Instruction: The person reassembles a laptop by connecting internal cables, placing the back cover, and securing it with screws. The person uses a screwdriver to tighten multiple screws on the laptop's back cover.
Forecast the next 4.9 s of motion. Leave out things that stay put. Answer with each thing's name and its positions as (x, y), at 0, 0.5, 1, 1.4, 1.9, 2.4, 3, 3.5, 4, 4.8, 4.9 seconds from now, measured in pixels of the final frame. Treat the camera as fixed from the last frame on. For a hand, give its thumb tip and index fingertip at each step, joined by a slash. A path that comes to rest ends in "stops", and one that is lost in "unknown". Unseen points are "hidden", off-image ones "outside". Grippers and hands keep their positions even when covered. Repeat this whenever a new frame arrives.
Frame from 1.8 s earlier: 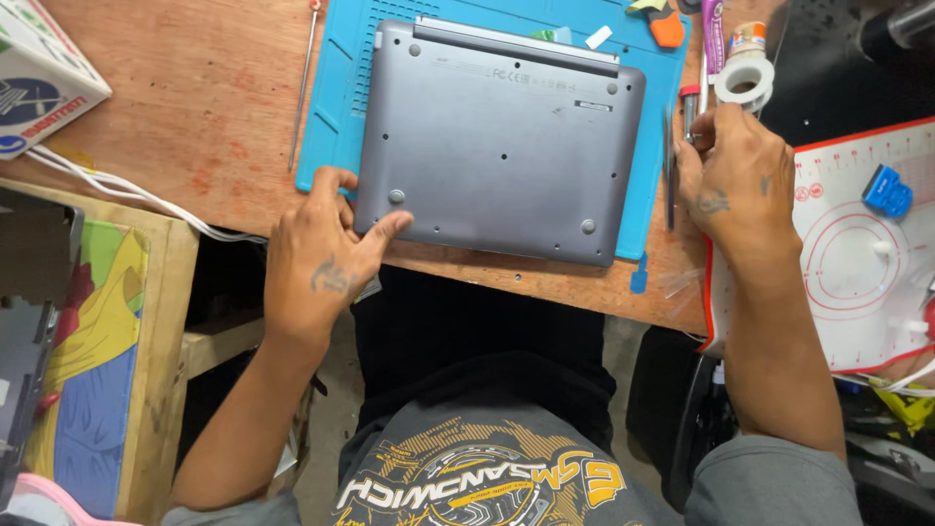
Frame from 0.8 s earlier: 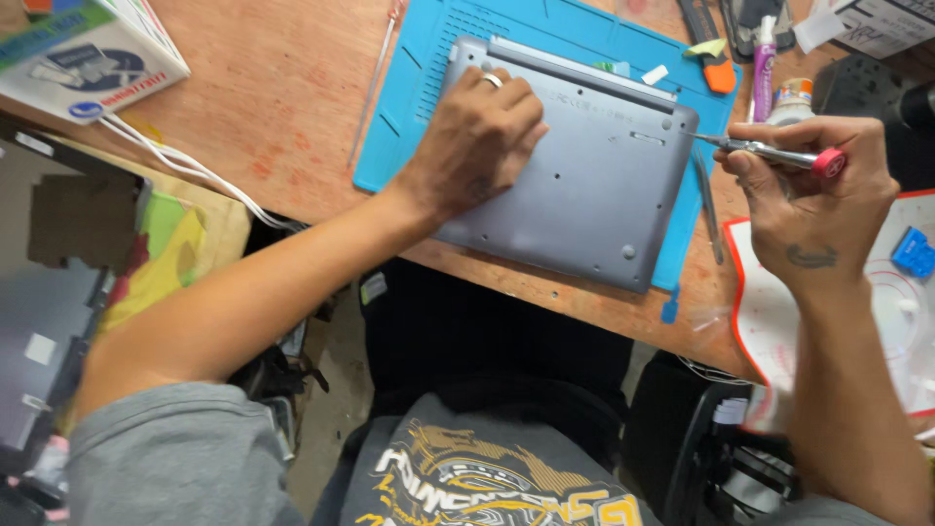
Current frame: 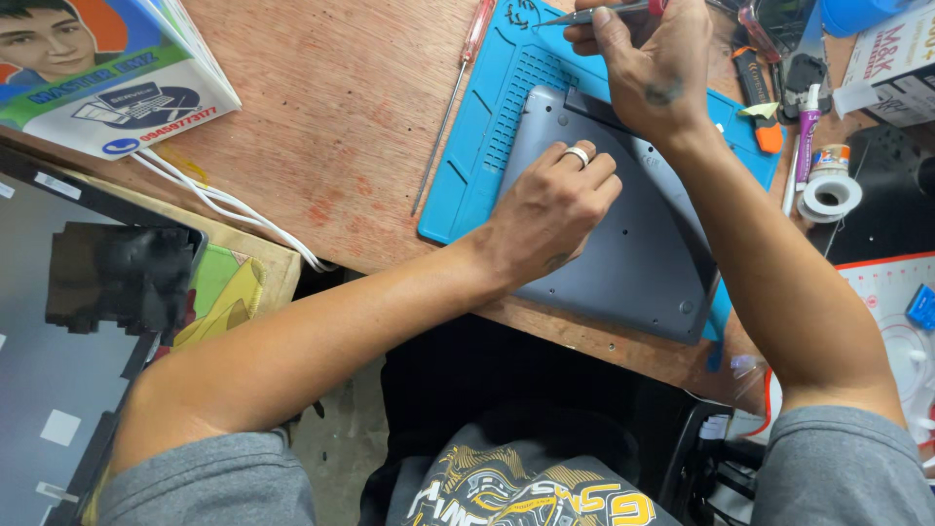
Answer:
precision screwdriver with red cap: (606, 13) (649, 22) (629, 71) (621, 73) (620, 74) (619, 74) (622, 75) (622, 75) (619, 76) (586, 71) (581, 62)
tiny black screw: hidden (556, 37) (545, 91) stops
left hand: (589, 201)/(592, 203) (589, 202)/(597, 185) (589, 201)/(594, 187) (589, 202)/(592, 187) (588, 200)/(592, 188) (589, 200)/(592, 188) (586, 200)/(590, 183) (591, 207)/(582, 165) (591, 203)/(584, 162) (591, 205)/(582, 156) (590, 204)/(583, 154)
right hand: (602, 12)/outside (648, 21)/(675, 6) (632, 63)/(667, 47) (624, 65)/(657, 51) (622, 67)/(654, 52) (622, 67)/(652, 52) (622, 66)/(655, 52) (623, 67)/(657, 53) (609, 72)/(639, 44) (554, 61)/(582, 25) (561, 58)/(588, 29)

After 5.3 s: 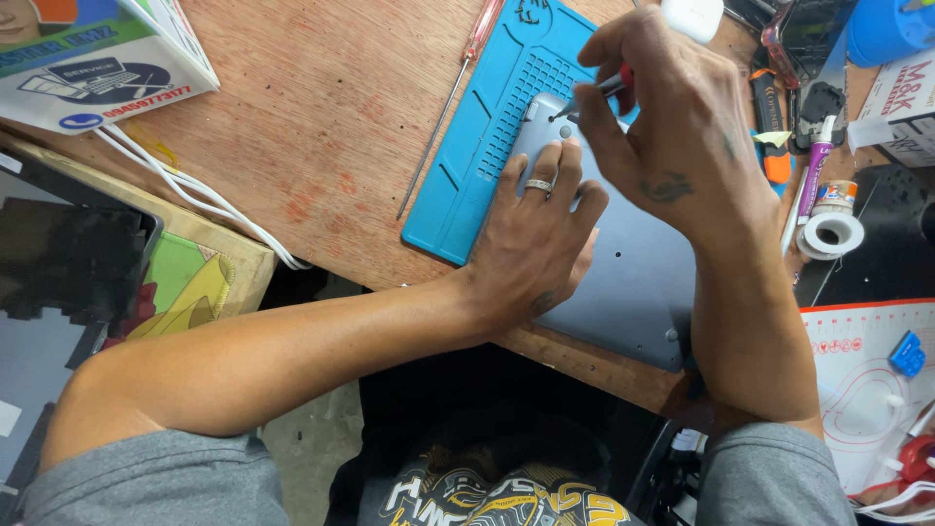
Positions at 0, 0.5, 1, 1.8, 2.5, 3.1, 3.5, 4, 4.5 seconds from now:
precision screwdriver with red cap: (596, 92) (603, 96) (596, 91) (594, 90) (599, 88) (659, 40) (613, 11) (634, 17) (729, 138)
tiny black screw: hidden hidden hidden hidden hidden hidden hidden (556, 19) (612, 127)
left hand: (588, 234)/(585, 183) (589, 231)/(584, 184) (586, 231)/(587, 177) (588, 230)/(583, 184) (588, 228)/(582, 184) (588, 229)/(584, 182) (586, 218)/(583, 179) (586, 223)/(583, 183) (608, 144)/(589, 90)
right hand: (573, 75)/(601, 58) (588, 85)/(614, 45) (574, 78)/(604, 65) (573, 74)/(608, 63) (575, 96)/(620, 71) (618, 52)/(660, 35) (613, 11)/(625, 6) (641, 12)/(663, 7) (729, 131)/(774, 124)

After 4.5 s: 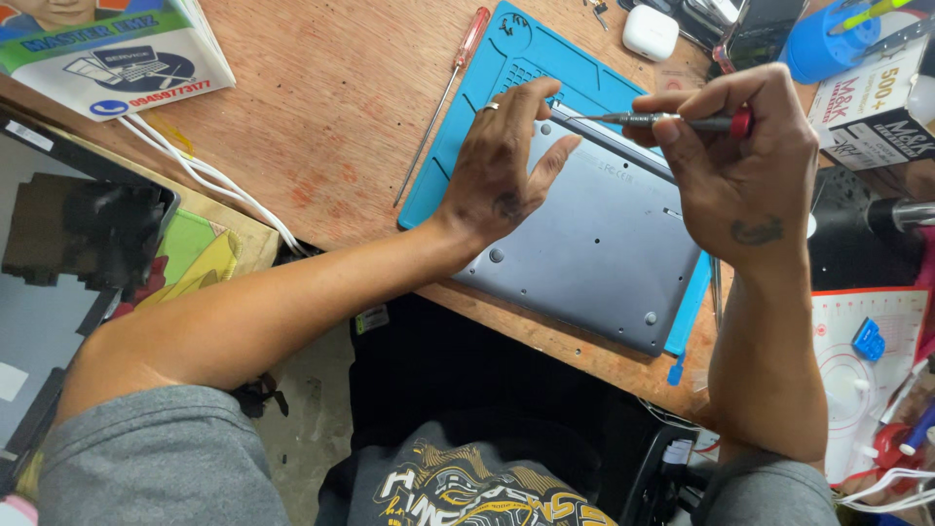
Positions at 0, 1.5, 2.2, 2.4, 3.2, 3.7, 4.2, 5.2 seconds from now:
precision screwdriver with red cap: (665, 120) (725, 154) (740, 158) (736, 158) (715, 159) (700, 162) (697, 167) (688, 164)
tiny black screw: (570, 118) (626, 145) (667, 159) (665, 161) (648, 171) stops
left hand: (574, 141)/(554, 97) (535, 137)/(564, 104) (499, 95)/(536, 81) (503, 107)/(533, 92) (535, 101)/(542, 94) (552, 79)/(549, 71) (562, 119)/(554, 118) (555, 131)/(554, 132)
right hand: (664, 115)/(698, 105) (703, 148)/(755, 144) (721, 154)/(757, 147) (718, 155)/(753, 148) (700, 163)/(735, 151) (683, 167)/(712, 157) (680, 170)/(704, 160) (677, 153)/(710, 144)

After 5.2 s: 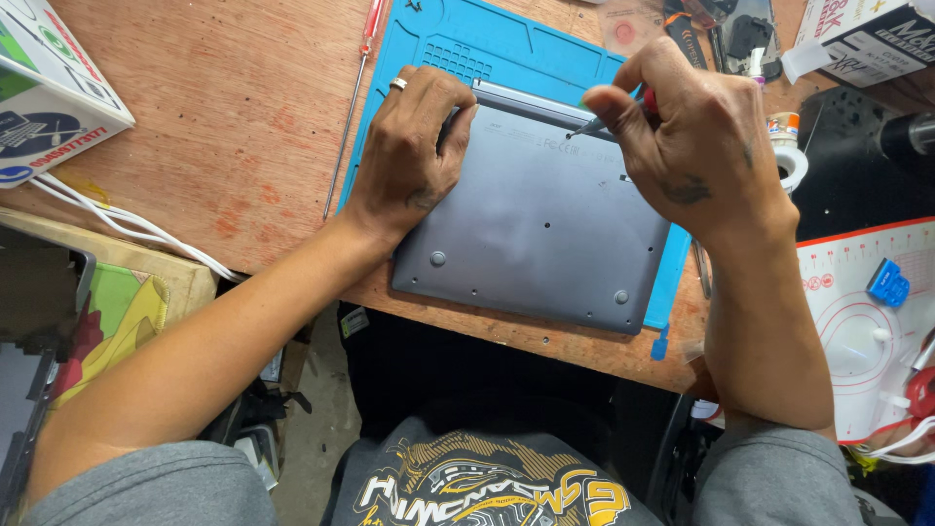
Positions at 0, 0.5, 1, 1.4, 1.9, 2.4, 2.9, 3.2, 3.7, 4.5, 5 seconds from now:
precision screwdriver with red cap: (611, 115) (613, 111) (610, 121) (608, 120) (611, 112) (606, 111) (599, 121) (605, 117) (561, 145) (568, 135) (560, 142)
left hand: (469, 105)/(464, 108) (469, 105)/(464, 106) (470, 104)/(472, 99) (474, 112)/(463, 117) (471, 113)/(468, 110) (498, 156)/(485, 151) (499, 157)/(484, 154) (496, 157)/(484, 154) (494, 161)/(483, 155) (490, 150)/(480, 149) (493, 159)/(487, 156)
right hand: (596, 106)/(630, 89) (604, 101)/(610, 75) (585, 106)/(606, 87) (585, 110)/(613, 98) (588, 111)/(620, 91) (595, 103)/(619, 92) (577, 122)/(609, 106) (580, 116)/(626, 101) (537, 150)/(580, 135) (539, 137)/(586, 127) (519, 145)/(574, 121)

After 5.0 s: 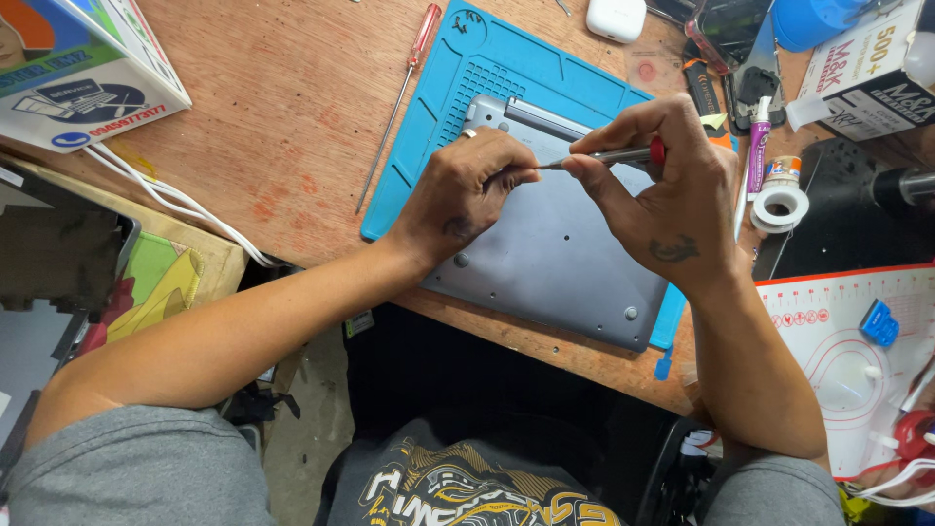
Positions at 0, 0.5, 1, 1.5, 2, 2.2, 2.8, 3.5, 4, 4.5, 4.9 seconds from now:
precision screwdriver with red cap: (605, 158) (670, 145) (799, 151) (774, 189) (753, 204) (750, 205) (744, 188) (751, 203) (741, 202) stops
tiny black screw: (538, 168) (573, 150) (681, 160) (706, 197) (687, 200) (688, 199) (693, 198) (691, 206) stops
left hand: (535, 171)/(530, 168) (480, 55)/(484, 50) (462, 36)/(461, 25) (453, 19)/(449, 32) (454, 25)/(452, 31) (456, 25)/(454, 29) (455, 23)/(455, 27) (447, 22)/(444, 30) (460, 12)/(454, 17) (569, 160)/(550, 162) (571, 206)/(557, 199)
right hand: (566, 158)/(619, 140) (642, 143)/(703, 124) (758, 156)/(830, 141) (736, 187)/(788, 176) (732, 201)/(771, 196) (723, 200)/(763, 196) (743, 161)/(755, 155) (729, 176)/(759, 170) (723, 181)/(753, 172) stops

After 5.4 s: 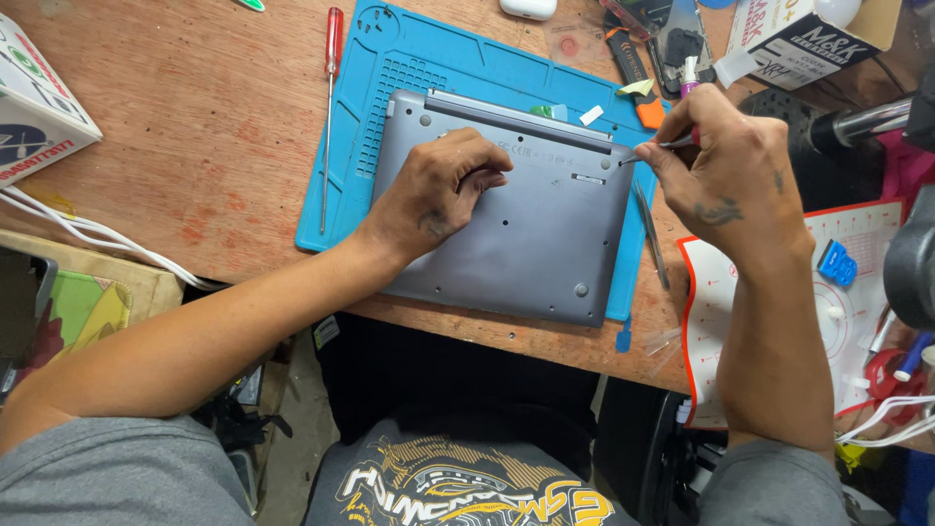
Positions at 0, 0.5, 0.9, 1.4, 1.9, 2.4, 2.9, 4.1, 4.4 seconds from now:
precision screwdriver with red cap: (662, 148) (605, 175) (583, 182) (578, 187) (556, 213) (551, 214) (549, 218) (544, 217) (542, 218)
tiny black screw: hidden (509, 176) (509, 183) (511, 188) (494, 218) stops
left hand: (503, 176)/(504, 170) (500, 179)/(515, 116) (503, 189)/(522, 131) (504, 193)/(529, 147) (445, 128)/(481, 110) (441, 124)/(474, 112) stops
right hand: (641, 146)/(670, 132) (584, 178)/(623, 166) (563, 186)/(593, 172) (556, 196)/(586, 177) (540, 220)/(563, 200) (536, 225)/(554, 205) (533, 227)/(550, 209) (529, 222)/(541, 205) (527, 228)/(539, 209)

